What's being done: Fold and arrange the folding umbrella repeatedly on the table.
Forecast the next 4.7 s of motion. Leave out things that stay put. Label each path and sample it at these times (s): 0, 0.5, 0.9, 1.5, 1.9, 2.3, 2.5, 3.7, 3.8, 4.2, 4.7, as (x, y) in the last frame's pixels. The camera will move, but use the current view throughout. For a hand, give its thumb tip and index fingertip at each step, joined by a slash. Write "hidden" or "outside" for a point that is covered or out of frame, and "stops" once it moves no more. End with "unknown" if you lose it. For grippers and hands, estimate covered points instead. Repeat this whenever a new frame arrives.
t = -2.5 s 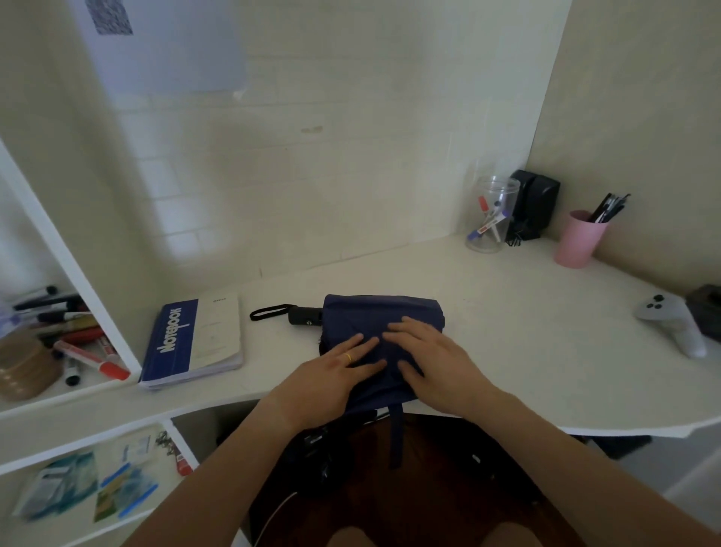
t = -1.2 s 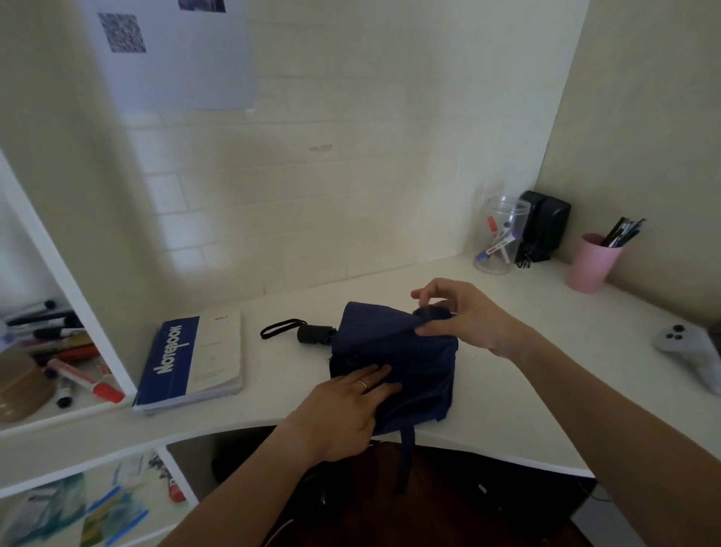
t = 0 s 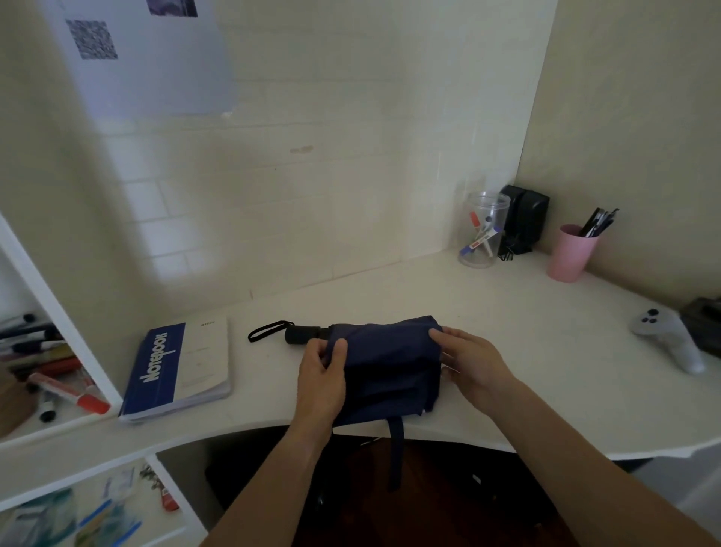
navy blue folding umbrella: (377, 359) (374, 365) (375, 364) (376, 365) (378, 367) (377, 375) (378, 372) (381, 368) stops
left hand: (340, 339)/(341, 352) (323, 346)/(336, 358) (347, 351)/(356, 364) (327, 337)/(340, 348) (345, 362)/(352, 371) (348, 374)/(333, 404) (354, 383)/(316, 416) (376, 418)/(395, 385) (378, 415)/(394, 382) stops
right hand: (428, 335)/(426, 333) (416, 367)/(415, 367) (420, 340)/(425, 344) (431, 367)/(420, 381) (425, 379)/(433, 398) (424, 385)/(456, 406) (439, 388)/(447, 356) (406, 401)/(409, 400) (407, 351)/(416, 362) (403, 326)/(399, 330) (396, 331)/(395, 328)

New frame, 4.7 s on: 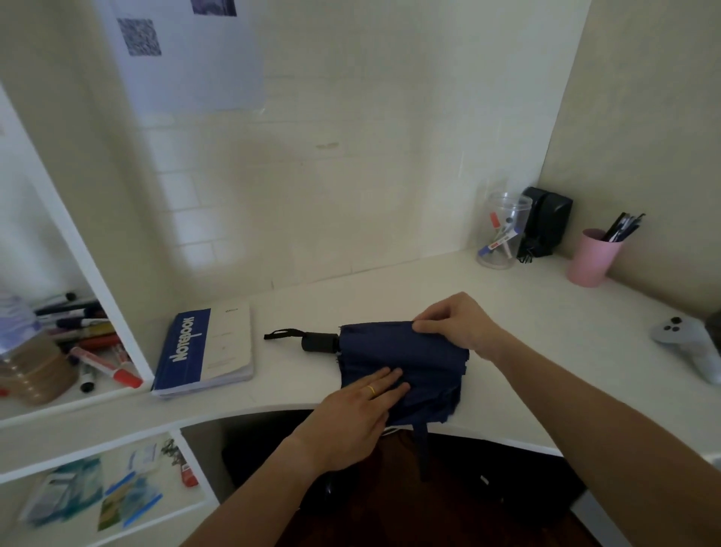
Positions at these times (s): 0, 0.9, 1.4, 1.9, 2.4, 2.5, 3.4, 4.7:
navy blue folding umbrella: (394, 356) (396, 356) (394, 359) (395, 359) (395, 360) (394, 361) (395, 360) (409, 366)
left hand: (390, 405)/(409, 372) (403, 398)/(407, 370) (401, 404)/(414, 372) (394, 403)/(392, 369) (373, 377)/(369, 333) (367, 379)/(366, 336) (395, 357)/(398, 329) (377, 373)/(385, 356)
right hand: (414, 326)/(413, 323) (416, 362)/(411, 340) (430, 368)/(418, 336) (420, 375)/(415, 369) (435, 392)/(428, 359) (435, 393)/(430, 362) (433, 352)/(426, 343) (463, 373)/(449, 348)

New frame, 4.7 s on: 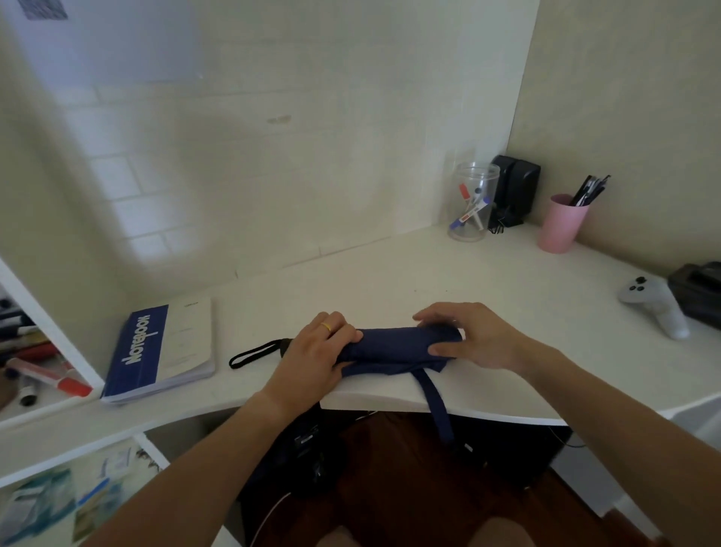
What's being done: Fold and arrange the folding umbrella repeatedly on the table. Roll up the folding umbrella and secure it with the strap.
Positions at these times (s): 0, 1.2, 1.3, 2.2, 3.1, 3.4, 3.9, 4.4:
navy blue folding umbrella: (377, 347) (385, 364) (386, 361) (423, 366) (422, 374) (422, 369) (433, 285) (448, 285)
left hand: (346, 357)/(353, 340) (391, 377)/(385, 340) (394, 375)/(385, 339) (431, 374)/(422, 348) (431, 389)/(431, 352) (433, 389)/(427, 352) (450, 283)/(440, 278) (525, 263)/(495, 272)
right hand: (432, 350)/(418, 326) (431, 438)/(446, 396) (448, 441)/(453, 402) (457, 364)/(442, 357) (455, 363)/(445, 348) (455, 358)/(445, 353) (440, 383)/(474, 332) (524, 374)/(490, 359)

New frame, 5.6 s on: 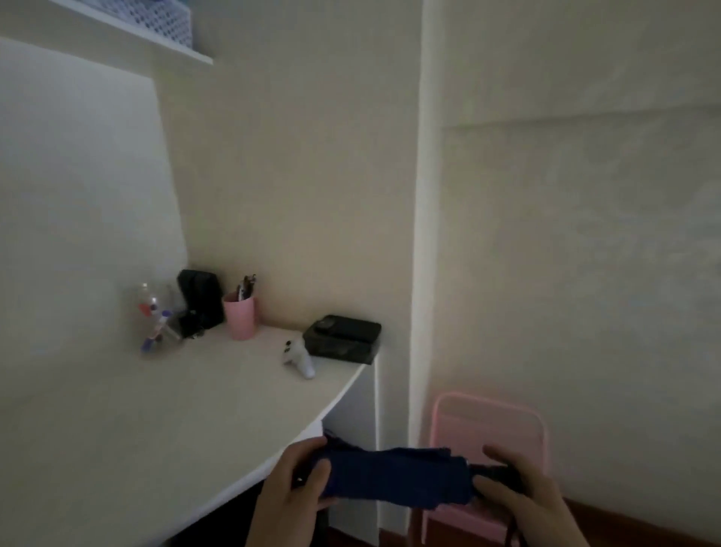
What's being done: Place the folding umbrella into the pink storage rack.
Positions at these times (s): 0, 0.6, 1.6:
navy blue folding umbrella: (403, 476) (502, 430) (487, 467)
left hand: (330, 469)/(331, 448) (470, 427)/(469, 410) (463, 457)/(460, 457)
right hand: (472, 495)/(480, 459) (545, 444)/(555, 433) (507, 471)/(511, 474)

